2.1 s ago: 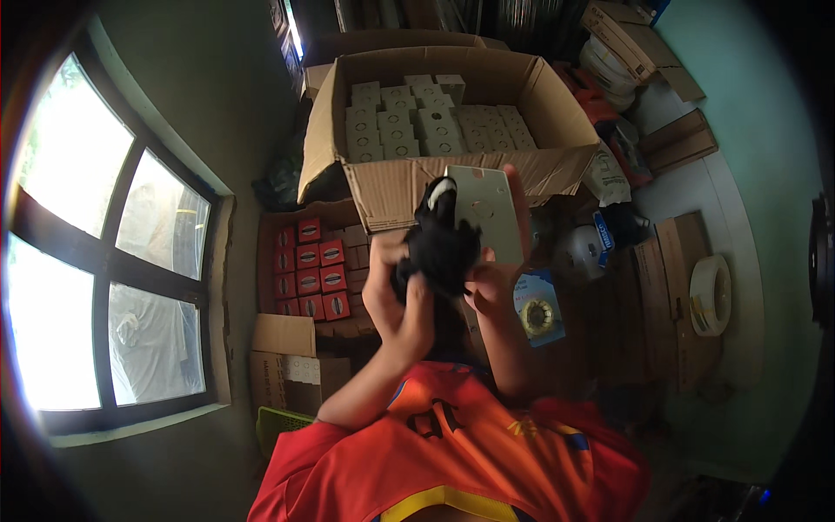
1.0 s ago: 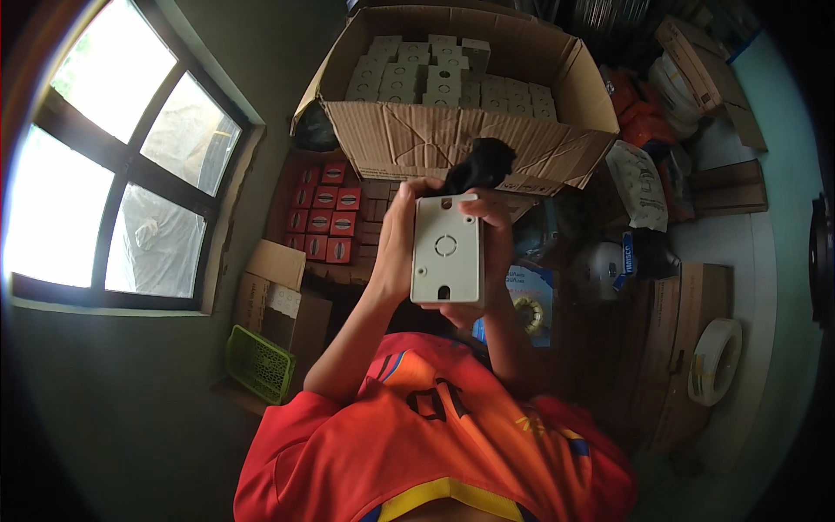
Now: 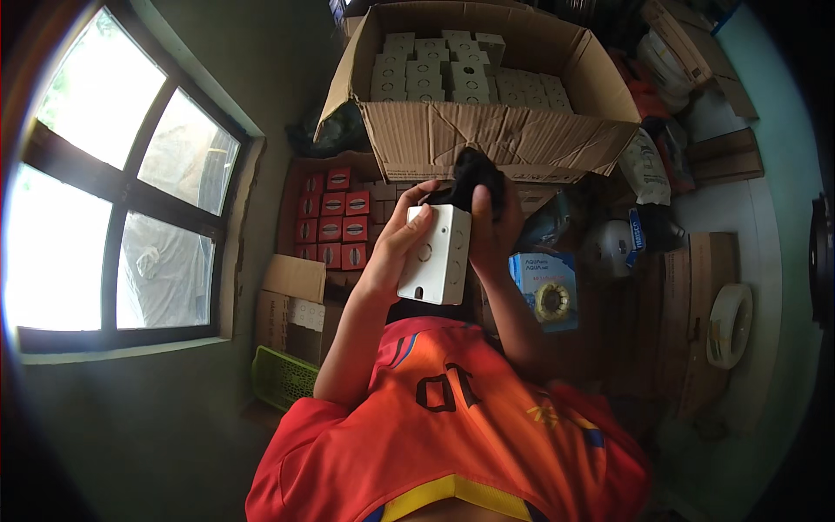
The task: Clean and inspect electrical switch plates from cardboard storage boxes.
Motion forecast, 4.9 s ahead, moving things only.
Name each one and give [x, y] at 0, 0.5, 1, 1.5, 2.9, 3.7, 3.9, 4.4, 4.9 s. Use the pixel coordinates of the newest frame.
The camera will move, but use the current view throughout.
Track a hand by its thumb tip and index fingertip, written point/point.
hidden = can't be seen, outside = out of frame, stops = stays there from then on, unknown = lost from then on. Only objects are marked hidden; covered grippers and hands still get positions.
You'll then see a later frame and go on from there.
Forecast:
black cloth with white patch: [472, 183] [419, 230] [423, 241] [454, 177] [498, 191] [457, 243] [487, 201] [537, 196] [481, 215]
white plastic switch box: [434, 254] [402, 221] [402, 219] [419, 239] [442, 238] [395, 198] [407, 222] [435, 220] [447, 252]
left hand: [425, 208]/[434, 185] [369, 173]/[396, 173] [374, 175]/[411, 184] [387, 185]/[420, 192] [451, 230]/[425, 195] [352, 182]/[363, 157] [363, 198]/[373, 166] [454, 238]/[432, 182] [443, 265]/[447, 207]
right hand: [479, 189]/[479, 176] [409, 277]/[419, 206] [409, 254]/[430, 215] [451, 190]/[459, 167] [507, 188]/[501, 174] [446, 228]/[479, 219] [485, 197]/[500, 198] [533, 173]/[549, 170] [464, 223]/[485, 198]

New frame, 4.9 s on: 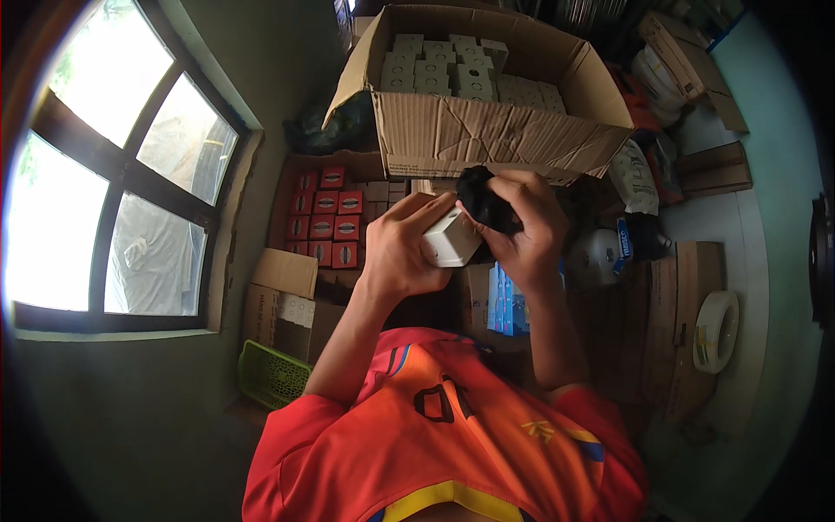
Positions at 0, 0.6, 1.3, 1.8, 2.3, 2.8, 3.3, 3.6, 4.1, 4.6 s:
black cloth with white patch: [487, 201] [480, 249] [483, 226] [439, 215] [424, 221] [396, 178] [505, 203] [524, 195] [511, 206] [486, 211]
white plastic switch box: [451, 238] [434, 199] [478, 180] [465, 177] [454, 184] [494, 209] [526, 187] [522, 194] [518, 201] [504, 210]
left hand: [446, 251]/[454, 194] [432, 181]/[446, 181] [490, 288]/[512, 225] [469, 239]/[457, 183] [457, 249]/[452, 194] [410, 173]/[347, 147] [501, 228]/[489, 158] [502, 208]/[514, 171] [498, 226]/[506, 197] [491, 224]/[485, 206]
right hand: [470, 208]/[492, 185] [483, 221]/[483, 212] [491, 210]/[485, 193] [568, 288]/[496, 177] [507, 228]/[474, 171] [537, 205]/[500, 173] [552, 196]/[522, 157] [554, 191]/[515, 157] [553, 198]/[519, 157] [534, 213]/[510, 178]

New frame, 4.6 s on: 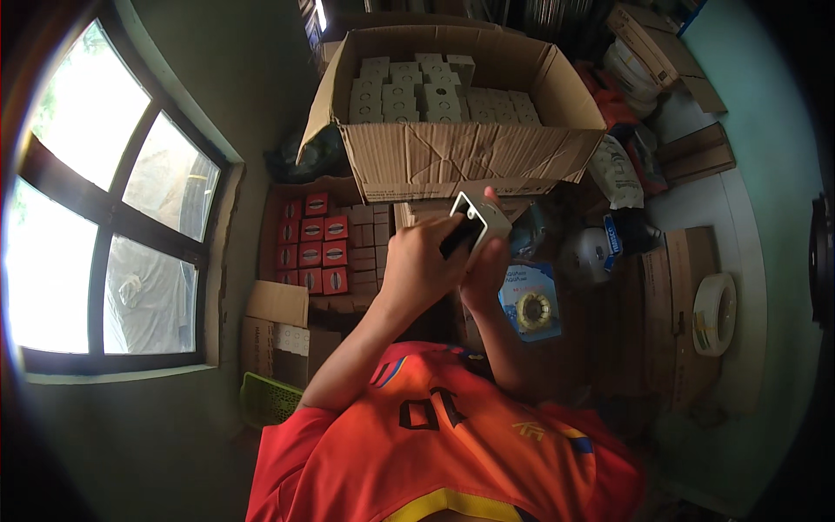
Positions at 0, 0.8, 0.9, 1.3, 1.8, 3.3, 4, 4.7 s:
black cloth with white patch: [461, 234] [451, 241] [438, 244] [380, 294] [459, 246] [466, 254] [419, 236] [464, 236]
white plastic switch box: [480, 228] [471, 238] [457, 243] [464, 241] [468, 232] [508, 224] [489, 226] [485, 216]
left hand: [466, 245]/[460, 228] [445, 256]/[452, 229] [436, 247]/[442, 226] [402, 302]/[420, 286] [456, 262]/[452, 241] [443, 257]/[452, 225] [405, 235]/[404, 215] [464, 250]/[465, 227]
right hand: [510, 229]/[484, 196] [507, 231]/[473, 197] [496, 222]/[459, 193] [494, 228]/[465, 186] [502, 220]/[476, 184] [545, 215]/[520, 179] [536, 217]/[501, 184] [510, 227]/[503, 196]

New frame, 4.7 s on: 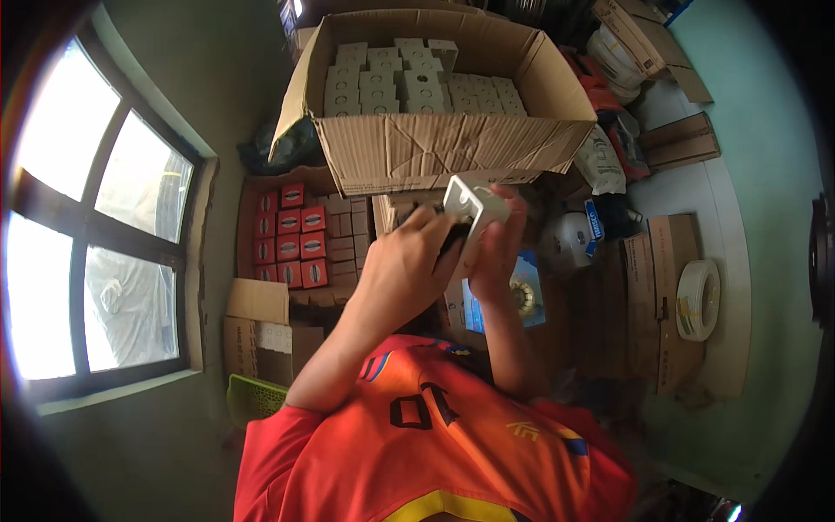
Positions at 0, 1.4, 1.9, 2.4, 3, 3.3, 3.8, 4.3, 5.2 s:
black cloth with white patch: [450, 235] [453, 101] [432, 97] [518, 163] [514, 167] [503, 169] [491, 195] [391, 88] [353, 86]
white plastic switch box: [475, 219] [480, 155] [536, 49] [486, 63] [473, 68] [468, 63] stops
left hand: [450, 250]/[450, 226] [446, 124]/[437, 90] [407, 90]/[401, 86] [516, 163]/[515, 148] [512, 166]/[509, 155] [504, 167]/[501, 155] [493, 187]/[492, 178] [370, 21]/[387, 33] [411, 81]/[397, 80]
right hand: [499, 226]/[490, 191] [486, 185]/[477, 113] [565, 79]/[547, 19] [505, 60]/[480, 54] [495, 66]/[468, 57] [491, 68]/[465, 53] [648, 281]/[627, 259] [503, 341]/[474, 341] [496, 336]/[466, 344]

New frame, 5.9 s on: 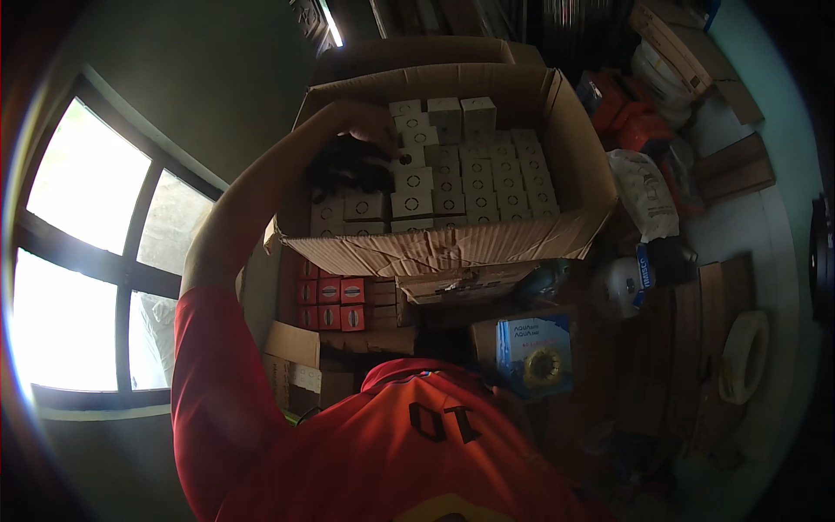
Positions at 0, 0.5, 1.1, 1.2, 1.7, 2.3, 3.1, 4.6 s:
black cloth with white patch: [350, 167] [339, 145] [281, 294] [305, 350] [378, 412] [417, 393] [455, 383] [481, 332]
white plastic switch box with open hole: [407, 158] [403, 142] [189, 223] [210, 276] [250, 353] [410, 352] [436, 351] [403, 343]
left hand: [395, 159]/[391, 156] [388, 129]/[382, 130] [229, 222]/[256, 228] [244, 299]/[276, 275] [233, 342]/[260, 346] [374, 345]/[419, 337] [408, 332]/[432, 296] [362, 297]/[405, 263]
right hand: [508, 399]/[473, 407] [524, 397]/[484, 404] [382, 374]/[442, 236] [306, 399]/[349, 261] [355, 403]/[374, 390] [387, 401]/[410, 382] [430, 394]/[452, 371] [519, 325]/[515, 290]

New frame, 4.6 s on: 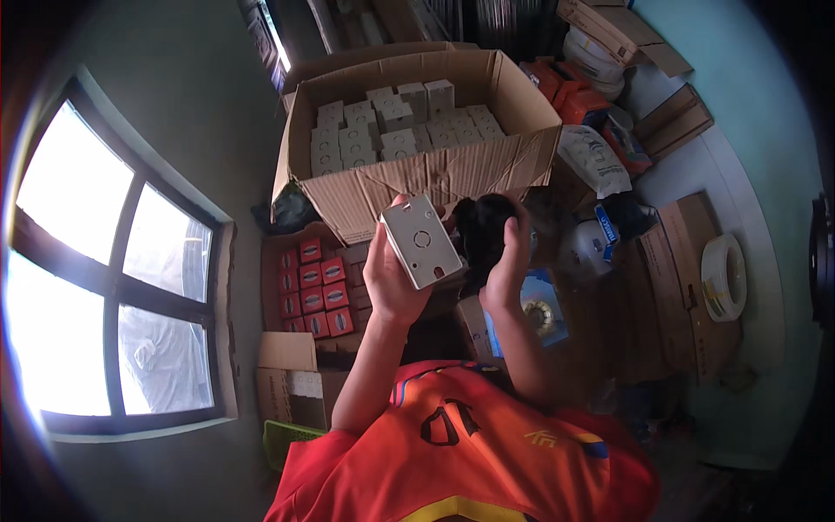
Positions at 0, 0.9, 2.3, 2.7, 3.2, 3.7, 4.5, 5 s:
black cloth with white patch: [481, 236] [453, 267] [475, 301] [451, 259] [419, 274] [387, 267] [413, 285] [394, 276]
white plastic switch box with open hole: [421, 241] [401, 231] [463, 250] [479, 246] [483, 260] [441, 290] [465, 249] [464, 259]
left hand: [374, 224]/[404, 197] [383, 215]/[394, 184] [470, 320]/[459, 279] [444, 286]/[421, 232] [410, 270]/[401, 249] [377, 264]/[371, 250] [398, 289]/[378, 264] [389, 275]/[383, 260]
right hand: [512, 217]/[500, 196] [437, 282]/[456, 228] [491, 242]/[447, 240] [488, 259]/[480, 216] [519, 243]/[497, 203] [438, 278]/[440, 238] [488, 231]/[485, 219] [470, 254]/[474, 220]

